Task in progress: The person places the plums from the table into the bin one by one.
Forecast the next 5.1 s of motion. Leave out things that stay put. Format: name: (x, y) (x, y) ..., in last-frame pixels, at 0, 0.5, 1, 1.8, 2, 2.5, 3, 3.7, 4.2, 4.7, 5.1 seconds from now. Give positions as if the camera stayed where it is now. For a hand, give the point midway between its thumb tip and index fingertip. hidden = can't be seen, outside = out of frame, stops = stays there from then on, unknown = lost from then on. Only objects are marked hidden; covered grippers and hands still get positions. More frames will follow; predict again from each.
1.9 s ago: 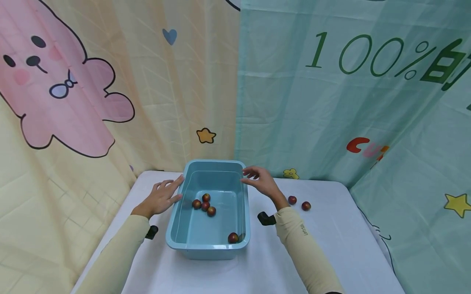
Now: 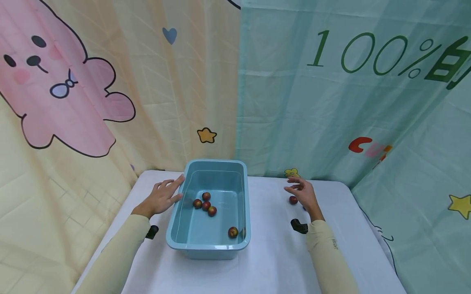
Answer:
small red plum: (305, 207) (305, 207) (305, 207) (305, 207) (305, 207) (308, 205) (306, 206) (304, 203) (302, 200) (296, 199) (291, 196)
right hand: (286, 183) (295, 188) (301, 194) (307, 205) (308, 205) (308, 207) (306, 208) (304, 205) (300, 200) (294, 198) (289, 195)

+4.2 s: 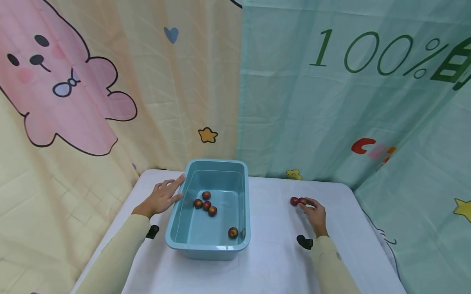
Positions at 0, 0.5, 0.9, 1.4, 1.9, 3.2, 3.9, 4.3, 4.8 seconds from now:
small red plum: (302, 202) (297, 200) (292, 197) (285, 194) (276, 189) (241, 181) (208, 230) (208, 230) hidden
right hand: (301, 201) (295, 199) (291, 196) (284, 192) (275, 187) (241, 178) (242, 178) (248, 178) (259, 177)

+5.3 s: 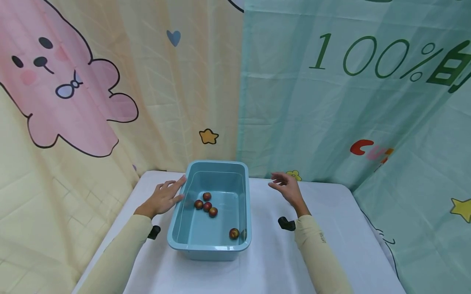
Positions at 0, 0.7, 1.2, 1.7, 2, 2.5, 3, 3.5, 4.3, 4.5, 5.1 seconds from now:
small red plum: (294, 202) (294, 202) (294, 202) (294, 202) (294, 202) (294, 202) (294, 202) (294, 202) (287, 195) (283, 193) (277, 190)
right hand: (269, 179) (282, 185) (285, 189) (288, 194) (292, 197) (293, 202) (293, 205) (293, 204) (284, 194) (281, 193) (273, 190)

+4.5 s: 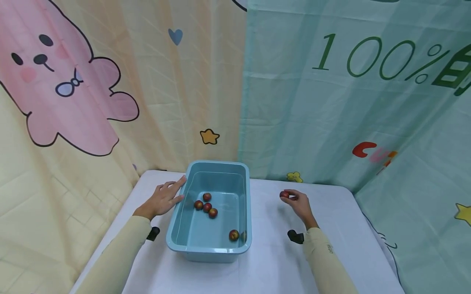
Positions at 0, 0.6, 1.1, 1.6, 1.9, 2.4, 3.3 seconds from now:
small red plum: (284, 195) (278, 192) (269, 190) (261, 189) (257, 186) (240, 182) (223, 223)
right hand: (282, 194) (274, 192) (265, 190) (258, 190) (252, 186) (236, 183) (233, 181)

